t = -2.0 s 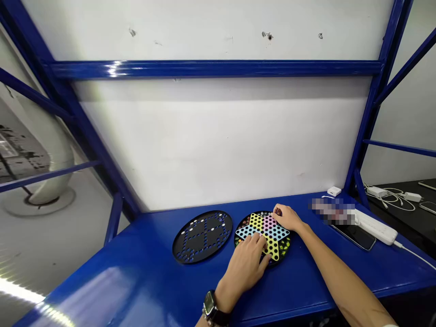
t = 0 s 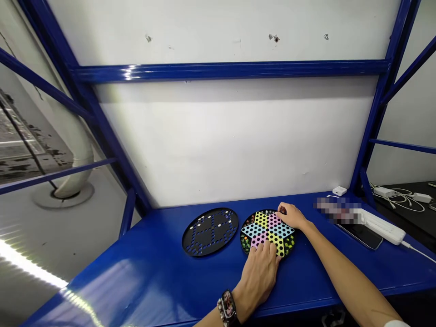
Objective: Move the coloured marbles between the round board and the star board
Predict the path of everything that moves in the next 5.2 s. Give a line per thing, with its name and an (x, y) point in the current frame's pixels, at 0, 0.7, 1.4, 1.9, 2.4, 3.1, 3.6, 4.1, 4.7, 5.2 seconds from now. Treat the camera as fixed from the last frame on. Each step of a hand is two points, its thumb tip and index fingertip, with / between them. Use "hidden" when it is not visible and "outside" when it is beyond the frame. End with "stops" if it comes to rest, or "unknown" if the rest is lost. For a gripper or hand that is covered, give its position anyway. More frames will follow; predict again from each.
bunch of blue marbles: hidden hidden (264, 268) hidden hidden hidden hidden (227, 229) (230, 233) (230, 233)
left hand: (277, 255)/(275, 257) (273, 249)/(269, 264) (235, 224)/(237, 227) (273, 275)/(275, 271) (272, 276)/(269, 273) (270, 275)/(263, 274) (271, 280)/(257, 277) (228, 223)/(219, 239) (229, 230)/(231, 238) (227, 232)/(227, 240)

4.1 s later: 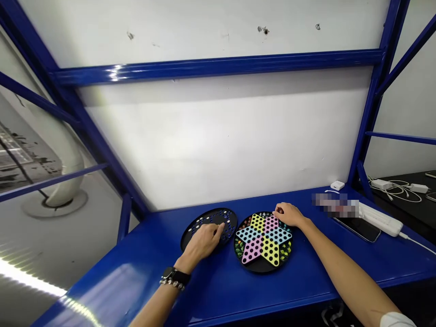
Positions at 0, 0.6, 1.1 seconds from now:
left hand: (226, 224)/(217, 241) (228, 231)/(229, 238) (225, 233)/(225, 241)

